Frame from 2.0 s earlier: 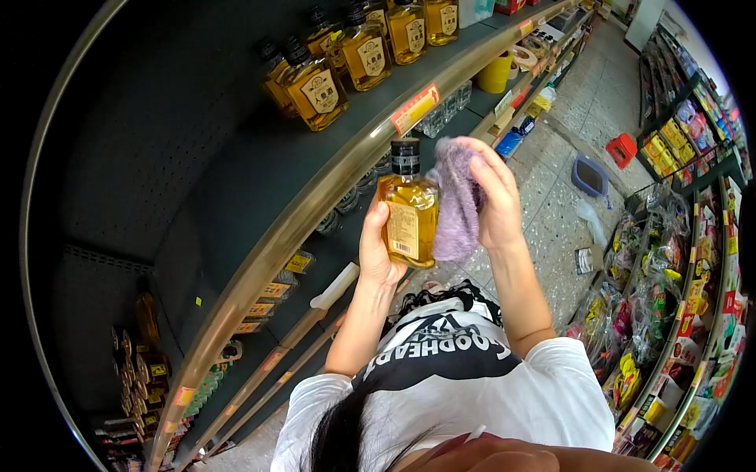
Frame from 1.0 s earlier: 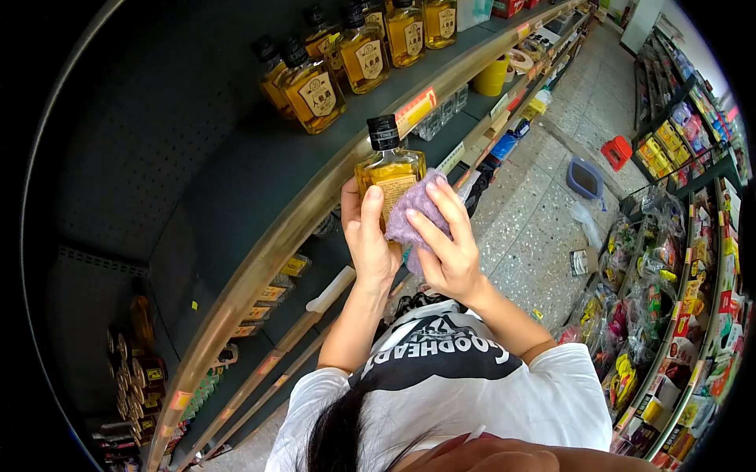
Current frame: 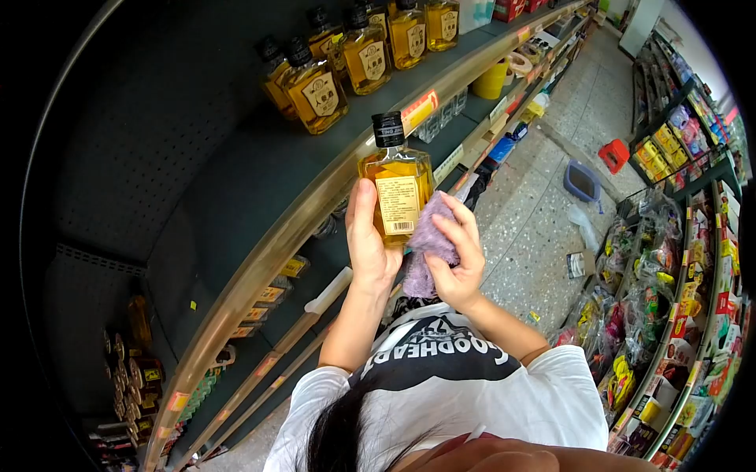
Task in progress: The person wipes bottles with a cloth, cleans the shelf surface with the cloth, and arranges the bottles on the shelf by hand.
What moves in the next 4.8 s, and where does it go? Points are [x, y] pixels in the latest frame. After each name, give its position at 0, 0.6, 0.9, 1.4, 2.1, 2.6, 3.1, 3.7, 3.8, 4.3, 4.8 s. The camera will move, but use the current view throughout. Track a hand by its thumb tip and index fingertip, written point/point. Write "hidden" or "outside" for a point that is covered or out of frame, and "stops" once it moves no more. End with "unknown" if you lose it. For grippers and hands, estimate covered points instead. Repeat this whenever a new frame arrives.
purple cloth: [430, 241] [432, 233] [417, 236] [409, 204] [401, 244] [413, 206] [418, 226] [399, 249] [394, 256] [365, 229] [353, 215]
flat amber liquor bottle with black cap: [397, 189] [405, 177] [402, 183] [396, 203] [373, 185] [381, 196] [367, 180] [343, 179] [338, 181] [274, 169] [231, 133]
left hand: [355, 182]/[380, 168] [390, 189]/[380, 168] [363, 194]/[411, 177] [360, 200]/[403, 176] [324, 188]/[375, 164] [341, 192]/[384, 168] [326, 180]/[364, 154] [303, 198]/[331, 160] [297, 197]/[325, 160] [269, 172]/[265, 147] [239, 130]/[228, 118]
right hand: [426, 251]/[431, 215] [429, 243]/[438, 208] [410, 266]/[397, 241] [413, 218]/[396, 176] [401, 265]/[385, 244] [416, 207]/[398, 159] [422, 234]/[415, 185] [406, 255]/[391, 215] [405, 259]/[383, 225] [378, 220]/[349, 164] [352, 198]/[322, 167]

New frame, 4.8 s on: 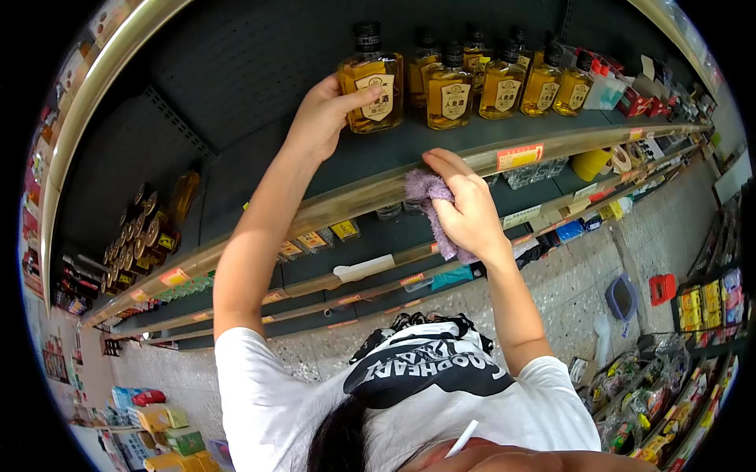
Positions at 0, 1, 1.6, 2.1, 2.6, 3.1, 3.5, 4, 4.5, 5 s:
purple cloth: [435, 208] [437, 203] [437, 204] [478, 187] [518, 159] [535, 154] [544, 153] [543, 152] [541, 158] [537, 148]
flat amber liquor bottle with black cap: [371, 87] [377, 86] [386, 83] [414, 75] [434, 71] [467, 66] [479, 60] [479, 47] stops
flat amber liquor bottle with black cap: [449, 93] [449, 93] [449, 93] [449, 93] [460, 89] [490, 86] [502, 81] [501, 68] stops
flat amber liquor bottle with black cap: [501, 86] [501, 86] [501, 86] [501, 86] [501, 85] [519, 85] [528, 84] stops
flat amber liquor bottle with black cap: [423, 74] [423, 74] [423, 74] [423, 74] [448, 52] [481, 50] hidden hidden hidden hidden
left hand: [380, 89]/[372, 74] [386, 88]/[375, 72] [405, 102]/[398, 76] [439, 110]/[431, 72] [459, 110]/[440, 64] [489, 106]/[476, 61] [503, 98]/[491, 61] [510, 90]/[500, 61] [514, 91]/[496, 63] [461, 121]/[447, 85]
right hand: [441, 194]/[430, 156] [444, 194]/[432, 159] [445, 192]/[432, 159] [483, 167]/[477, 128] [514, 135]/[502, 107] [533, 128]/[527, 100] [543, 127]/[538, 100] [542, 127]/[537, 102] [539, 133]/[531, 114] [530, 122]/[516, 97]

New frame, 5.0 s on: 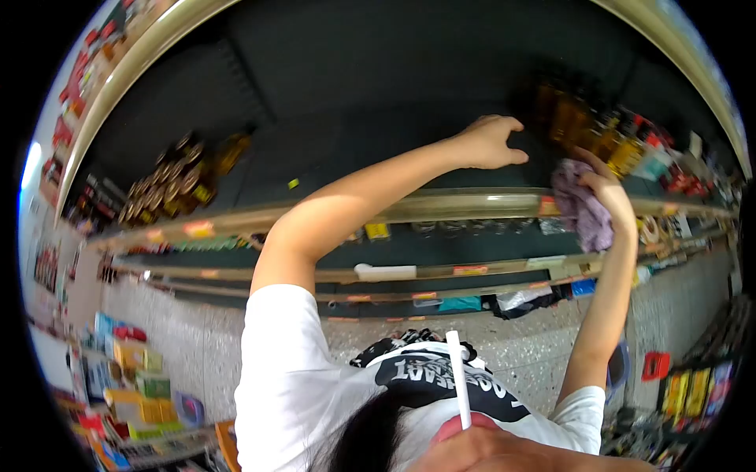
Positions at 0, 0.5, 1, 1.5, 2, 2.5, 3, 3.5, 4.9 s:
purple cloth: [581, 203] [474, 160] [468, 166] [469, 167] [470, 170] [471, 171] [469, 173] [470, 170] [450, 159]
flat amber liquor bottle with black cap: [233, 151] [245, 146] [236, 149] [255, 141] [383, 141] [377, 152] [385, 152] [401, 139] [411, 151]
left hand: [520, 160]/[514, 122] [264, 126]/[246, 123] [244, 152]/[229, 148] [267, 150]/[246, 142] [383, 164]/[367, 121] [373, 130]/[358, 131] [381, 158]/[372, 154] [397, 154]/[383, 137] [417, 179]/[411, 143]
right hand: [581, 177]/[574, 150] [482, 143]/[472, 119] [476, 149]/[468, 128] [476, 151]/[469, 127] [476, 151]/[471, 131] [479, 155]/[471, 133] [474, 155]/[471, 133] [477, 156]/[473, 133] [461, 132]/[439, 112]

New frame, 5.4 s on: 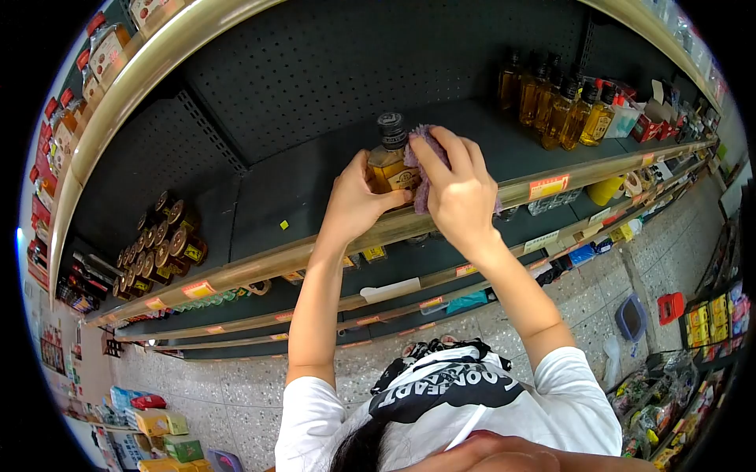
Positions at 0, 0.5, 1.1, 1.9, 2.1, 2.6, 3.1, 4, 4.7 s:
purple cloth: [428, 165] [420, 168] [398, 181] [408, 174] [396, 184] [428, 180] [435, 185] [412, 182] [404, 184]
left hand: [408, 194]/[389, 167] [407, 194]/[390, 167] [394, 185]/[386, 164] [400, 189]/[382, 169] [396, 184]/[380, 168] [407, 196]/[387, 176] [417, 197]/[400, 152] [416, 199]/[393, 149] [413, 196]/[385, 149]
right hand: [430, 173]/[419, 139] [437, 179]/[422, 146] [378, 205]/[363, 179] [410, 192]/[400, 161] [402, 201]/[388, 173] [444, 180]/[429, 146] [441, 173]/[427, 137] [421, 187]/[407, 157] [411, 185]/[398, 160]

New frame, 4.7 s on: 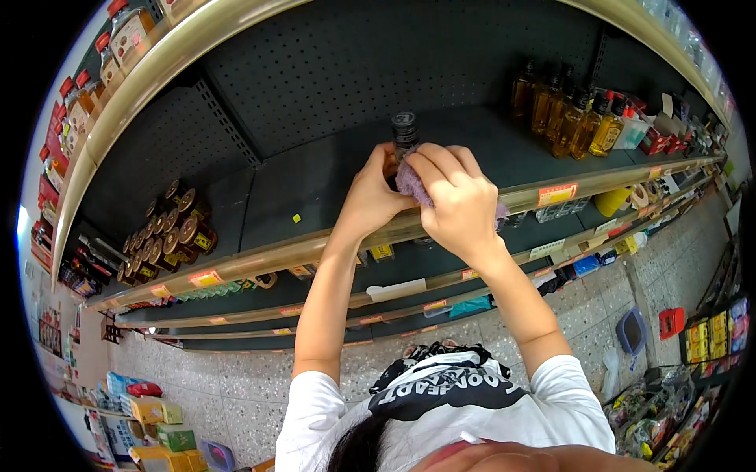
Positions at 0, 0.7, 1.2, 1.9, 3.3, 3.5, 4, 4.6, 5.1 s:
purple cloth: [419, 183] [437, 180] [435, 179] [449, 173] [534, 207] [541, 179] [600, 222] [530, 290] [555, 224]
left hand: [426, 196]/[401, 149] [408, 179]/[395, 145] [415, 180]/[399, 153] [419, 182]/[405, 147] [419, 181]/[402, 150] [419, 182]/[402, 148] [416, 184]/[395, 150] [420, 189]/[389, 148] [428, 193]/[395, 154]
right hand: [426, 184]/[415, 159] [448, 175]/[433, 151] [449, 179]/[436, 150] [454, 158]/[435, 135] [545, 154]/[536, 172] [588, 150]/[567, 142] [592, 222]/[600, 203] [541, 253]/[548, 247] [570, 177]/[575, 167]

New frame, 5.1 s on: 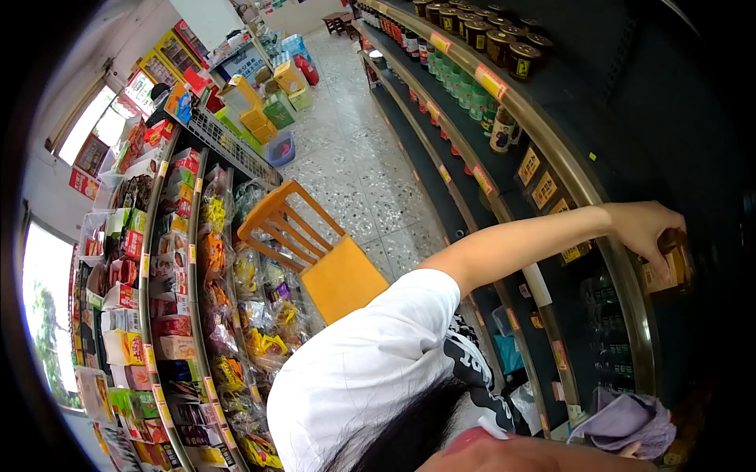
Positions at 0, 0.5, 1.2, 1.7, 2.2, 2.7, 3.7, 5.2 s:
purple cloth: [624, 422] [698, 360] [685, 313] [664, 296] [670, 293] [676, 270] [693, 295] [685, 280]
left hand: [661, 286]/[677, 242] [663, 286]/[678, 243] [666, 286]/[678, 256] [663, 279]/[678, 250] [664, 275]/[681, 252] [667, 266]/[680, 252] [662, 279]/[680, 252] [665, 274]/[682, 250]
right hand: [663, 423]/[668, 426] [702, 351]/[719, 343] [677, 313]/[690, 301] [650, 293]/[659, 287] [657, 287]/[669, 279] [662, 265]/[680, 257] [677, 292]/[689, 283] [668, 282]/[679, 273]

